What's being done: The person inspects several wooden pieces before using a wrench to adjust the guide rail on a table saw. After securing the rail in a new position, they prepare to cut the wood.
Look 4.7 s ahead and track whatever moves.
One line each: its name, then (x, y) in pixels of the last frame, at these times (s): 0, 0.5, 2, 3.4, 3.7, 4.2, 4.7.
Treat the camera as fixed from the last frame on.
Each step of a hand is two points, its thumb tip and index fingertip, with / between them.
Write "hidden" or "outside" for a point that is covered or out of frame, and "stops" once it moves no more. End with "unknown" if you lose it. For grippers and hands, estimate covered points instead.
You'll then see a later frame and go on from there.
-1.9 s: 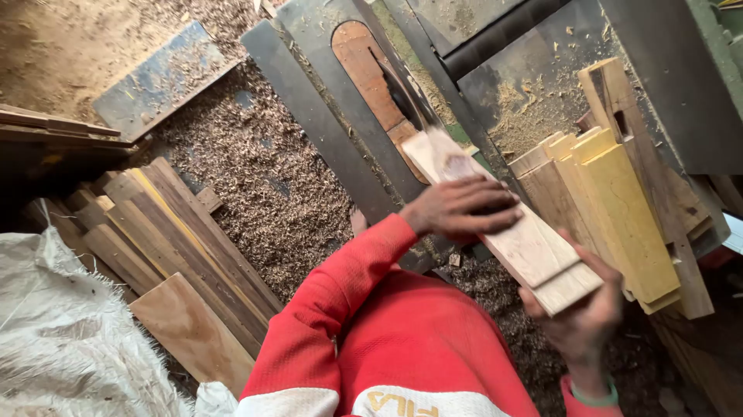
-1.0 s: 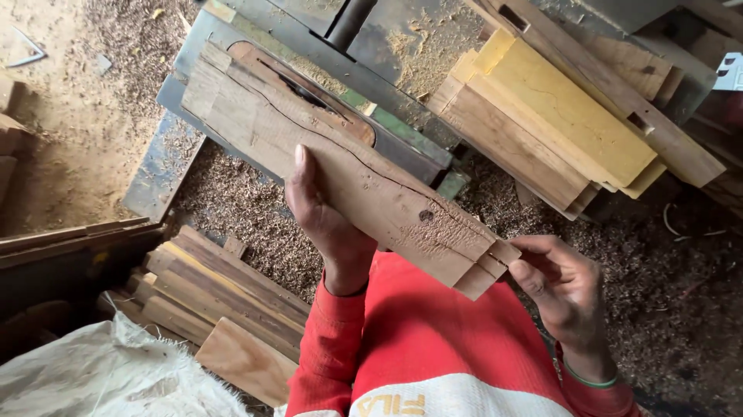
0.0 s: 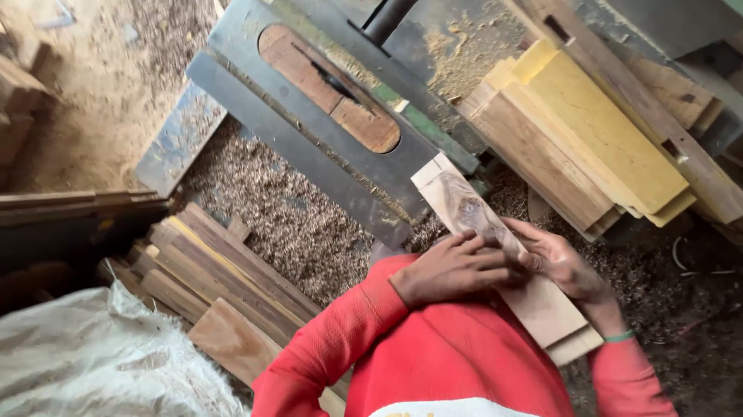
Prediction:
pale knotted board with tenons: (506, 259) (480, 234) (432, 166) (474, 215) (510, 224) (593, 259) (599, 235)
left hand: (490, 286)/(515, 273) (443, 233)/(435, 215) (420, 189)/(371, 141) (440, 200)/(436, 207) (495, 229)/(489, 208) (587, 273)/(604, 245) (585, 246)/(585, 218)
right hand: (522, 257)/(500, 221) (513, 265)/(501, 221) (485, 182)/(480, 169) (535, 263)/(530, 224) (563, 288)/(558, 256) (651, 291)/(672, 292) (643, 275)/(663, 257)

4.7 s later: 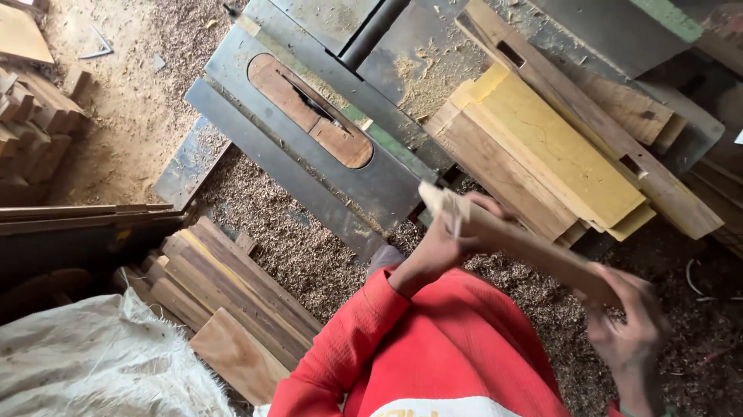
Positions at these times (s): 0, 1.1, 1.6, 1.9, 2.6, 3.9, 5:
pale knotted board with tenons: (528, 247) (529, 182) (627, 229) (509, 210) (432, 233) (406, 199) (393, 184)
left hand: (497, 252)/(502, 227) (520, 220)/(511, 188) (562, 280)/(561, 231) (496, 254)/(501, 202) (384, 235)/(396, 221) (405, 230)/(364, 183) (393, 213)/(350, 175)
right hand: (582, 290)/(602, 274) (545, 251)/(604, 202) (617, 270)/(593, 277) (549, 275)/(554, 225) (462, 272)/(470, 236) (462, 257)/(458, 208) (455, 233)/(448, 187)

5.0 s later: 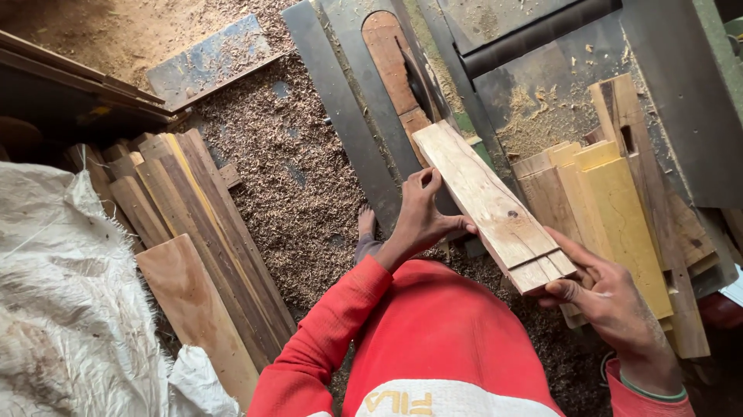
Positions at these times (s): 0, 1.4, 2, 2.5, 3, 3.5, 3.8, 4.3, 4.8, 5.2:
pale knotted board with tenons: (492, 206) (515, 282) (565, 344) (502, 282) (489, 243) (469, 203) (469, 193) (467, 182) (466, 176) (485, 216)
left hand: (476, 232)/(442, 175) (486, 240)/(470, 263) (553, 391)/(587, 338) (477, 265)/(478, 268) (461, 228)/(447, 222) (448, 194)/(423, 167) (457, 217)/(415, 160) (457, 216)/(413, 148) (454, 207)/(417, 146) (461, 232)/(433, 183)
right hand: (550, 282)/(548, 234) (578, 374)/(577, 332) (637, 387)/(644, 382) (568, 371)/(573, 350) (544, 326)/(546, 314) (531, 279)/(536, 272) (537, 265)/(538, 259) (533, 253)/(537, 249) (531, 245)/(535, 242) (543, 287)/(549, 280)

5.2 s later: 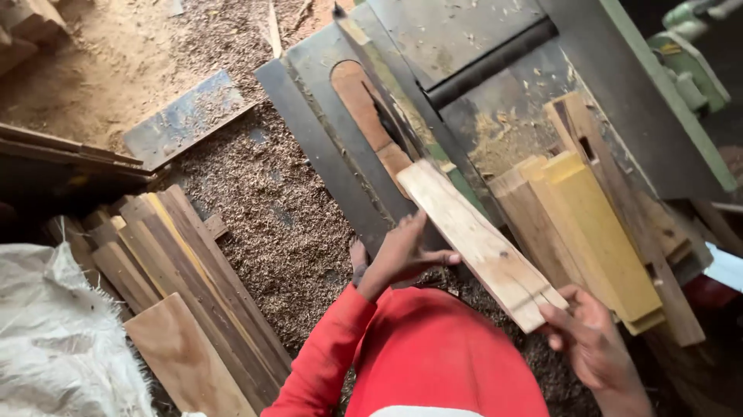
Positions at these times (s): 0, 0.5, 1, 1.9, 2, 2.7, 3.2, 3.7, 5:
pale knotted board with tenons: (478, 243) (519, 301) (553, 336) (504, 298) (506, 285) (488, 247) (475, 219) (471, 221) (652, 315)
left hand: (458, 263)/(423, 216) (486, 290)/(474, 286) (539, 331)/(555, 311) (469, 283)/(463, 285) (478, 273)/(462, 276) (460, 233)/(442, 246) (445, 203)/(437, 217) (445, 205)/(437, 218) (628, 343)/(616, 301)
right hand: (546, 307)/(550, 298) (565, 378)/(564, 367) (590, 373)/(602, 377) (562, 363)/(560, 352) (559, 356)/(556, 347) (544, 323)/(543, 304) (539, 285)/(537, 273) (533, 287)/(535, 275) (664, 387)/(633, 369)

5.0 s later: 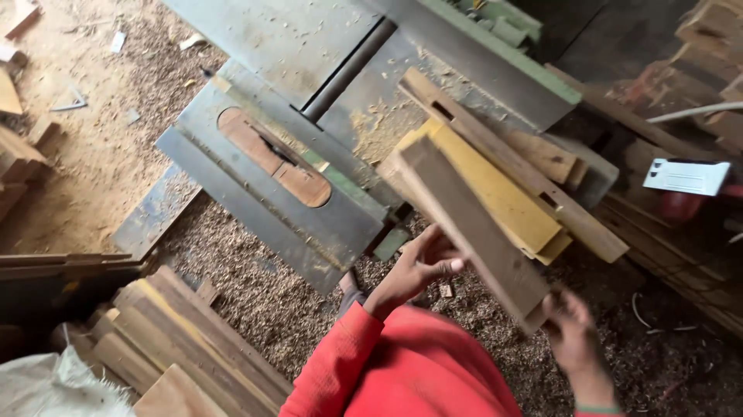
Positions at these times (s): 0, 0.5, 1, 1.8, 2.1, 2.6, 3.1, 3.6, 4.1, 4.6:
pale knotted board with tenons: (474, 229) (549, 109) (492, 86) stops
brown and yellow streaked board with tenons: (543, 154) (543, 154) (543, 154) (561, 141) (572, 131) (604, 174) (656, 240) (466, 250) (339, 281) (311, 279)
thick yellow wood block with tenons: (505, 195) (505, 195) (505, 195) (505, 195) (505, 195) (505, 195) (505, 195) (505, 195) (505, 195) (515, 145)
left hand: (457, 262)/(456, 229) (475, 289)/(476, 260) (464, 297)/(465, 272) (446, 281)/(443, 263) (568, 256)/(583, 224) (605, 225)/(593, 188) (594, 226)/(602, 228) (429, 239)/(439, 237) (311, 281)/(333, 268) (270, 281)/(297, 267)
right hand: (550, 299)/(535, 293) (639, 147)/(627, 148) (588, 159)/(596, 137) (630, 153)/(633, 149) (656, 142)/(670, 136) unknown

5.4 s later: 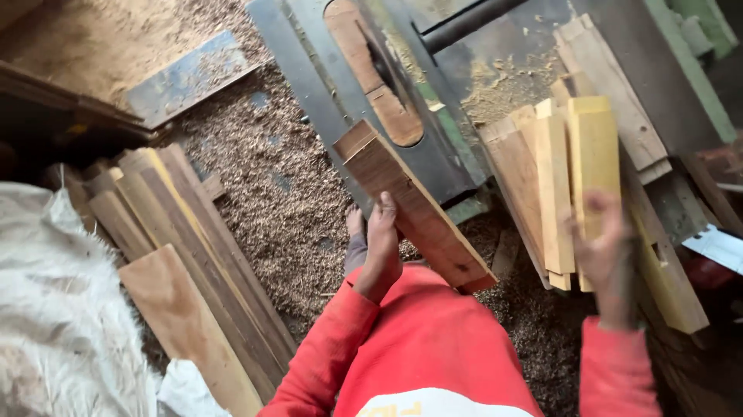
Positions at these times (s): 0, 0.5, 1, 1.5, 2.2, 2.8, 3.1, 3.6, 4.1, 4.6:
brown and yellow streaked board with tenons: (413, 206) (403, 226) (431, 224) (459, 231) (469, 226) (454, 221) (452, 217) (455, 215) (449, 191) (449, 187)
left hand: (383, 197)/(401, 188) (379, 188)/(413, 177) (394, 202)/(413, 211) (415, 204)/(416, 210) (427, 206)/(431, 211) (430, 215)/(438, 220) (428, 207)/(437, 211) (436, 210)/(424, 206) (451, 234)/(413, 177) (452, 237)/(412, 172)
right hand: (557, 221)/(571, 212) (471, 327)/(463, 263) (489, 295)/(488, 249) (525, 279)/(513, 252) (544, 272)/(522, 275) (506, 303)/(514, 258) (504, 300)/(515, 259) (503, 285)/(511, 266) (507, 263)/(509, 237) (505, 266)/(511, 230)

